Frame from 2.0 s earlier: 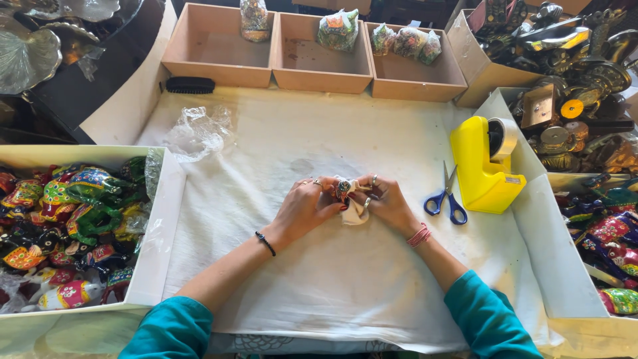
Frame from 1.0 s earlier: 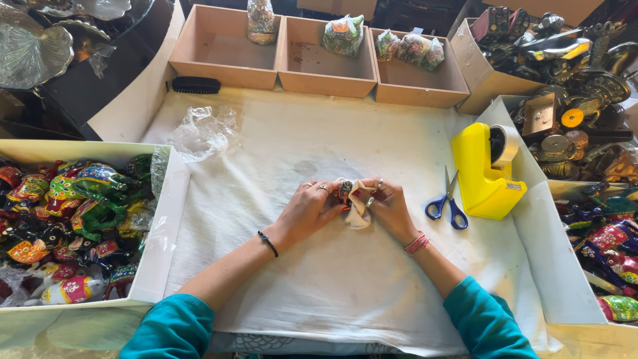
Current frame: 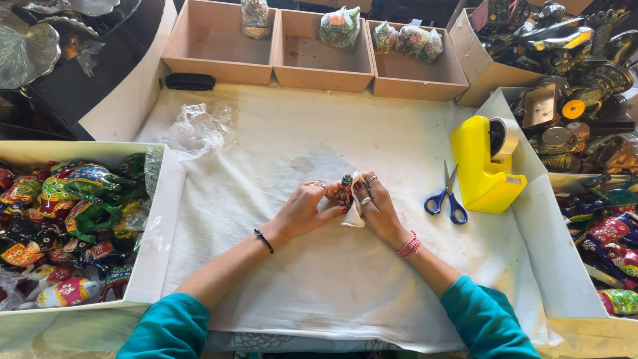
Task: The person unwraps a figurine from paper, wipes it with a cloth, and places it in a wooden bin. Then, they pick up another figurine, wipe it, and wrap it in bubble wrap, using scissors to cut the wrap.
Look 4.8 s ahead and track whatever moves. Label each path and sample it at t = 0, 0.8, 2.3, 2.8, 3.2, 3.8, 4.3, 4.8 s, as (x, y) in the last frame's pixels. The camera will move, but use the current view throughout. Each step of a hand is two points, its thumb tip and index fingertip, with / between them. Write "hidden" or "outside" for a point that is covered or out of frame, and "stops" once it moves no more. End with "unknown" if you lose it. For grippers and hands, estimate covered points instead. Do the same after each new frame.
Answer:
small white wiping cloth: (355, 205) (356, 207) (355, 209) (354, 207) (355, 207) (366, 180) (359, 181) (354, 189)
left hand: (343, 210)/(341, 195) (343, 211)/(341, 195) (342, 211)/(343, 193) (342, 211)/(341, 193) (342, 210)/(341, 194) (342, 204)/(345, 182) (343, 212)/(343, 187) (344, 212)/(333, 169)
right hand: (357, 185)/(353, 186) (358, 186)/(353, 187) (356, 191)/(353, 187) (356, 187)/(353, 189) (356, 186)/(352, 188) (383, 168)/(376, 164) (369, 171)/(365, 169) (355, 192)/(348, 188)

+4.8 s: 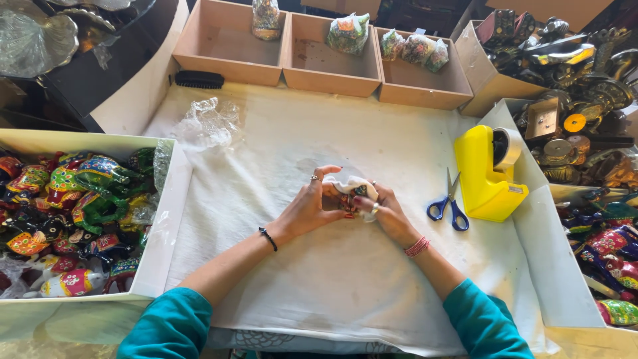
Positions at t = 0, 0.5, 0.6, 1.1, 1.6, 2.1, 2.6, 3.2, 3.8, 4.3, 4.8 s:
small painted multicolored figurine: (353, 199) (354, 212) (352, 214) (355, 217) (354, 219) (347, 179) (350, 189) (351, 196) stops
small white wiping cloth: (359, 191) (355, 197) (355, 200) (352, 200) (354, 201) (358, 186) (362, 202) (364, 204) stops
left hand: (348, 214)/(339, 171) (347, 215)/(346, 170) (346, 217)/(346, 170) (347, 221)/(353, 176) (347, 221)/(353, 177) (338, 193)/(331, 159) (347, 215)/(347, 170) (351, 224)/(354, 174) (352, 225)/(353, 175) (351, 221)/(352, 173) (346, 218)/(354, 177)
right hand: (359, 194)/(352, 190) (359, 197)/(359, 193) (361, 200)/(360, 197) (362, 205)/(363, 201) (366, 203)/(363, 199) (369, 183)/(363, 173) (361, 185)/(356, 183) (361, 186)/(354, 188) (362, 185)/(355, 188) (362, 189)/(354, 191) (362, 192)/(356, 189)

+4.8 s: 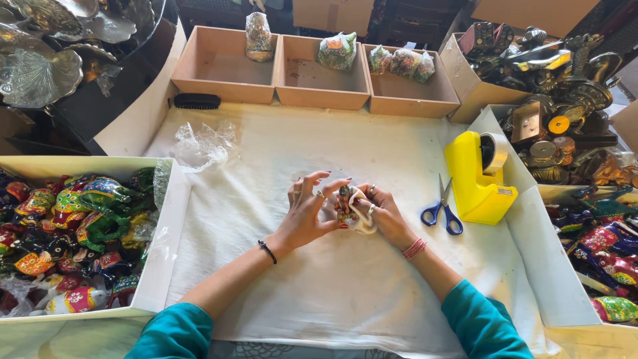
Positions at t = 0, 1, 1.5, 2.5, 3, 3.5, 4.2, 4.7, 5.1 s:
small painted multicolored figurine: (344, 204) (343, 208) (339, 202) (342, 201) (340, 197) (339, 197) (338, 196) (332, 194) (339, 200)
small white wiping cloth: (361, 213) (358, 217) (357, 215) (360, 211) (361, 212) (358, 210) (361, 206) (356, 207) (365, 201)
left hand: (341, 228)/(346, 186) (338, 226)/(350, 189) (343, 222)/(340, 183) (348, 227)/(339, 181) (349, 224)/(333, 176) (347, 222)/(331, 175) (347, 218)/(325, 175) (345, 213)/(325, 177) (346, 216)/(336, 198)
right hand: (357, 201)/(351, 198) (356, 205)/(349, 198) (360, 203)/(347, 198) (357, 212)/(347, 198) (356, 206)/(348, 198) (352, 212)/(350, 197) (367, 195)/(356, 194) (357, 206)/(352, 198) (369, 193)/(363, 192)

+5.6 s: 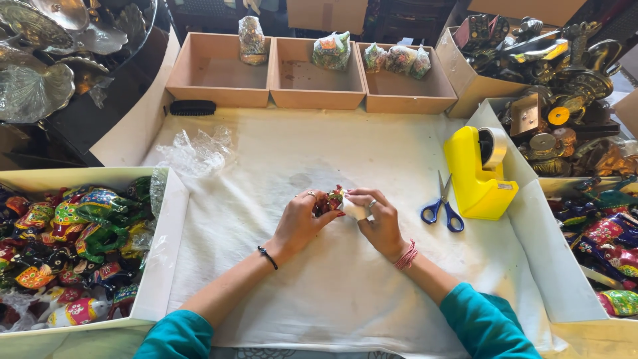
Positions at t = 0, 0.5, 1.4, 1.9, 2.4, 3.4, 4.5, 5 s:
small white wiping cloth: (356, 206) (346, 204) (344, 201) (360, 204) (358, 204) (360, 210) (377, 194) (367, 201)
left hand: (339, 214)/(328, 203) (335, 215)/(327, 198) (337, 216)/(326, 199) (341, 218)/(327, 202) (334, 212)/(328, 190) (341, 218)/(335, 182) (337, 215)/(338, 186) (339, 216)/(339, 186)
right hand: (360, 215)/(347, 195) (354, 216)/(343, 188) (357, 219)/(344, 197) (363, 205)/(358, 194) (356, 206)/(353, 189) (356, 207)/(357, 190) (385, 188)/(377, 173) (374, 194)/(371, 183)

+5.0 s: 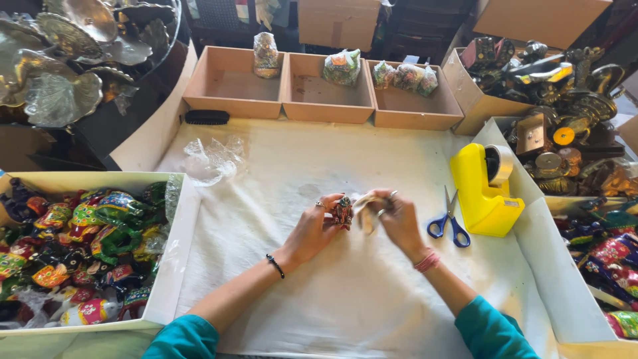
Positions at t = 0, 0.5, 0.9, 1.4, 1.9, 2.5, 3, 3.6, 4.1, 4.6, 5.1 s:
small white wiping cloth: (369, 211) (417, 184) stops
clear bubble wrap sheet: hidden hidden hidden hidden outside outside (250, 322) (335, 218) (346, 228) (346, 259) (353, 252)
left hand: (341, 225)/(342, 195) (339, 232)/(331, 193) (190, 335)/(193, 318) outside outside outside (253, 276)/(253, 270) (308, 158)/(309, 155) (339, 210)/(341, 212) (356, 241)/(349, 235) (357, 234)/(353, 216)
right hand: (376, 204)/(373, 194) (373, 206)/(378, 177) (349, 228)/(356, 194) (348, 234)/(354, 199) (350, 236)/(356, 202) (349, 237)/(355, 202) (343, 280)/(330, 227) (363, 219)/(354, 218) (381, 205)/(368, 197) (369, 218)/(364, 220) (375, 210)/(370, 220)

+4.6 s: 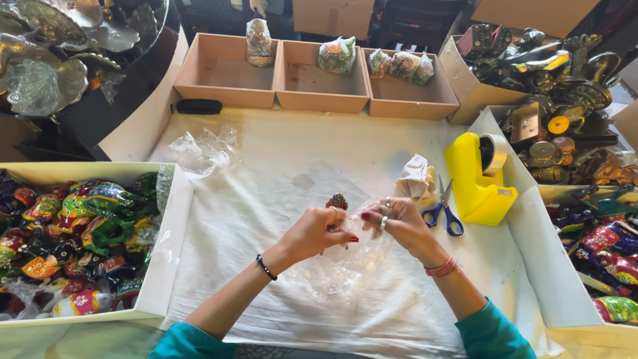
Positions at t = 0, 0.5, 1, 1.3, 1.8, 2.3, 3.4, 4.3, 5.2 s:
clear bubble wrap sheet: (344, 254) (352, 247) (354, 247) (351, 247) (351, 248) (358, 244) (352, 199) (343, 200) (341, 199)
left hand: (355, 236)/(347, 230) (356, 230)/(352, 211) (357, 226)/(355, 211) (355, 224)/(359, 213) (356, 229)/(358, 221) (355, 223)/(350, 219) (300, 179)/(306, 185) (297, 176)/(299, 184) (272, 161)/(277, 180)
right hand: (368, 213)/(363, 215) (374, 206)/(369, 216) (375, 208)/(367, 219) (374, 209)/(366, 219) (369, 210)/(362, 223) (378, 205)/(370, 206) (404, 180)/(403, 179) (402, 183)/(401, 183) (413, 175)/(408, 177)

